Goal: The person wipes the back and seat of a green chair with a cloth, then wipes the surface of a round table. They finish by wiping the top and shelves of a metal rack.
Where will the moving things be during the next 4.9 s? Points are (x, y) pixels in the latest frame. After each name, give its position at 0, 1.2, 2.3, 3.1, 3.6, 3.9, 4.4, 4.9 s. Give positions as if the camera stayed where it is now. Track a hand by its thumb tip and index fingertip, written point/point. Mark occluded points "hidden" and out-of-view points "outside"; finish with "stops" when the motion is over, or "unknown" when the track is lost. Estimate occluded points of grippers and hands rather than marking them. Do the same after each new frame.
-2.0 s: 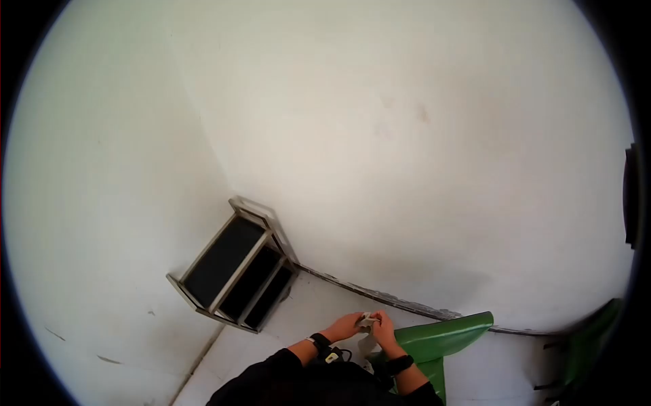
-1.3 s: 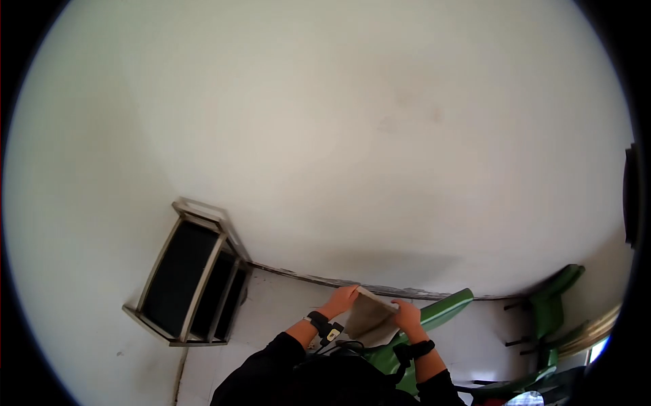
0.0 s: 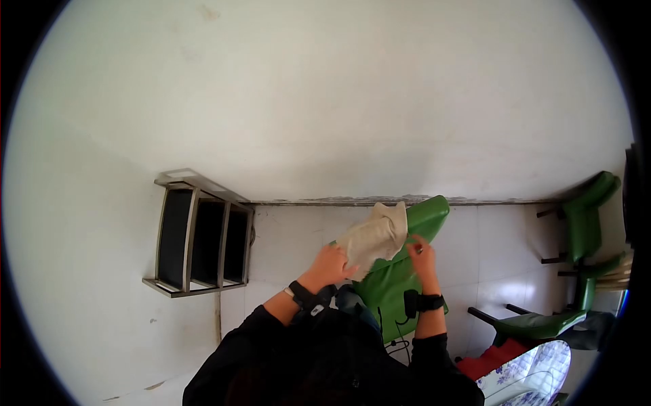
beige cloth: (374, 235) (396, 226) (364, 227) (361, 207) (366, 209) (365, 214) (365, 219) (382, 209)
left hand: (349, 270)/(340, 268) (388, 247)/(389, 220) (354, 244)/(355, 231) (353, 223)/(355, 211) (357, 220)/(356, 209) (356, 222)/(356, 209) (354, 226)/(351, 209) (374, 222)/(365, 198)
right hand: (405, 250)/(411, 238) (416, 214)/(426, 201) (367, 220)/(371, 224) (370, 198)/(372, 205) (370, 199)/(373, 206) (368, 201)/(371, 205) (361, 209)/(366, 203) (394, 196)/(397, 191)

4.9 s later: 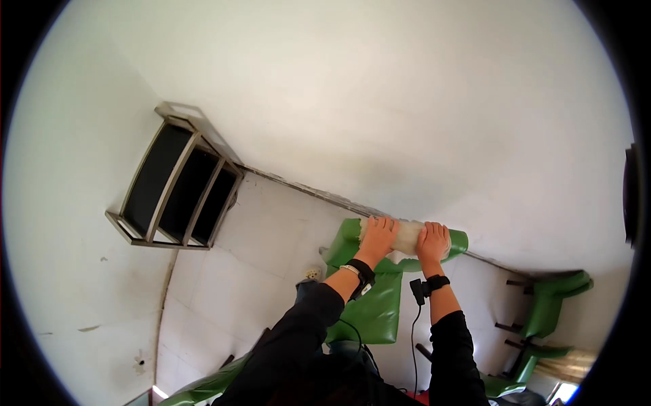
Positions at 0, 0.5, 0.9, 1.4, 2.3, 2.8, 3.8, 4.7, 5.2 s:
beige cloth: (406, 236) (363, 220) (365, 224) (412, 223) (413, 220) (430, 222) (380, 218) (362, 221) (367, 232)
left hand: (391, 245)/(394, 220) (355, 228)/(351, 205) (356, 231)/(353, 201) (401, 232)/(401, 203) (391, 233)/(412, 216) (388, 230)/(407, 210) (367, 225)/(372, 206) (342, 236)/(355, 221) (348, 253)/(357, 244)
right hand: (423, 229)/(426, 224) (370, 211)/(373, 208) (370, 211)/(374, 209) (424, 210)/(426, 205) (443, 226)/(456, 223) (461, 227)/(462, 229) (377, 215)/(380, 214) (365, 225)/(368, 210) (371, 245)/(369, 237)

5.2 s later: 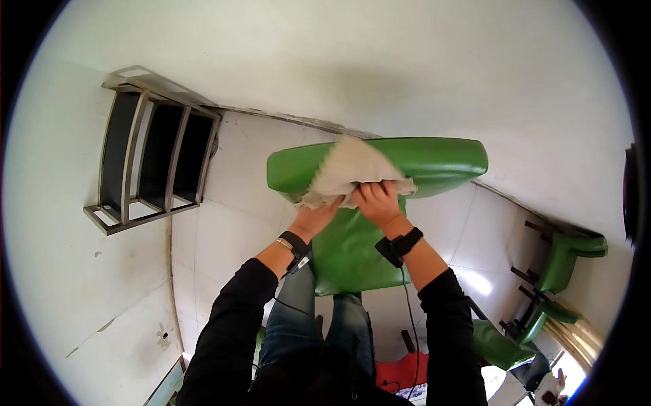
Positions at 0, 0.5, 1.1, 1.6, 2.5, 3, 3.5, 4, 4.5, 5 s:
beige cloth: (353, 174) (348, 223) (349, 244) (345, 208) (345, 201) (339, 186) (315, 202) (348, 191) (378, 229) (374, 198)
left hand: (330, 204)/(340, 190) (328, 236)/(340, 221) (340, 266)/(348, 254) (332, 224)/(337, 210) (347, 221)/(343, 206) (341, 199)/(336, 185) (319, 233)/(308, 221) (360, 205)/(357, 193) (390, 248)/(389, 237) (395, 215)/(393, 204)
right hand: (358, 193)/(355, 182) (378, 238)/(371, 225) (358, 259)/(359, 245) (357, 224)/(358, 207) (358, 219)/(358, 203) (352, 198)/(352, 181) (319, 219)/(314, 206) (369, 201)/(366, 188) (395, 244)/(398, 229) (396, 208)/(400, 198)

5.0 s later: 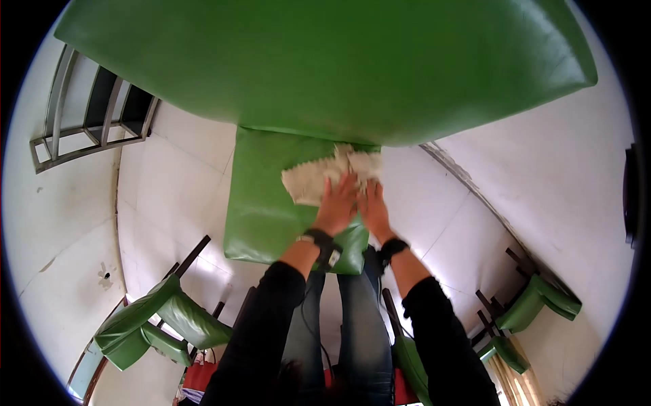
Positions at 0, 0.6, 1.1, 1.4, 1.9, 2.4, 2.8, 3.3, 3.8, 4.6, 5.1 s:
beige cloth: (332, 174) (298, 156) (270, 237) (265, 172) (326, 217) (244, 197) (290, 148) (310, 235) (278, 246) (302, 323) (312, 378)
left hand: (355, 206)/(356, 188) (305, 184)/(306, 164) (270, 265)/(270, 249) (261, 202)/(256, 181) (334, 248)/(340, 228) (254, 219)/(245, 204) (317, 169)/(313, 149) (308, 260)/(313, 247) (278, 270)/(283, 258) (258, 315)/(265, 304) (259, 380)/(269, 339)
right hand: (359, 196)/(370, 182) (325, 181)/(329, 159) (290, 261)/(290, 242) (282, 199)/(279, 177) (338, 256)/(350, 239) (259, 230)/(256, 211) (322, 166)/(327, 146) (320, 260)/(328, 246) (296, 262)/(295, 253) (339, 325)/(343, 311) (383, 395)/(375, 374)

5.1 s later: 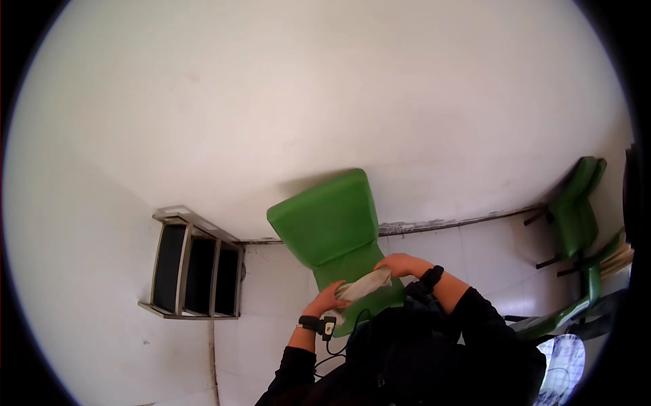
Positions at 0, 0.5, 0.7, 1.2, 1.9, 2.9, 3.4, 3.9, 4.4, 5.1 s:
beige cloth: (363, 285) (356, 237) (358, 215) (353, 219) (326, 181) (327, 203) (336, 202) (360, 194) (364, 197) (343, 197)
left hand: (349, 302)/(345, 282) (339, 248)/(336, 242) (357, 224)/(346, 212) (341, 223)/(342, 222) (298, 184)/(296, 183) (325, 217)/(312, 195) (332, 216)/(321, 194) (370, 202)/(358, 185) (382, 198)/(381, 185) (355, 211)/(345, 193)
right hand: (391, 278)/(378, 269) (373, 220)/(368, 219) (354, 209)/(351, 210) (354, 211)/(353, 211) (339, 164)/(336, 159) (339, 207)/(334, 186) (348, 208)/(345, 188) (371, 197)/(371, 185) (378, 198)/(378, 187) (360, 204)/(343, 185)

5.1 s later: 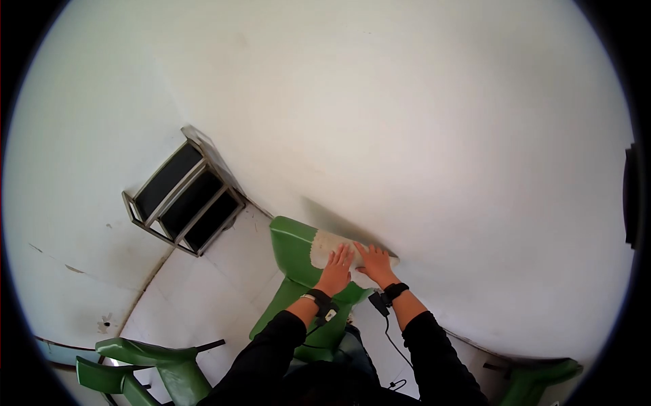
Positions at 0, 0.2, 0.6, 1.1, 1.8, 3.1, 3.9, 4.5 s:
beige cloth: (349, 253) (349, 255) (352, 258) (348, 261) (338, 260) (331, 252) (340, 248) (311, 237)
left hand: (348, 274)/(352, 252) (348, 272)/(351, 249) (345, 272)/(352, 250) (333, 276)/(340, 276) (312, 256)/(319, 252) (312, 248)/(306, 225) (341, 250)/(335, 233) (306, 237)/(303, 224)
right hand: (358, 269)/(357, 242) (358, 269)/(357, 241) (358, 264)/(359, 242) (350, 267)/(344, 270) (366, 259)/(364, 262) (355, 265)/(369, 248) (346, 260)/(358, 241) (312, 241)/(314, 224)

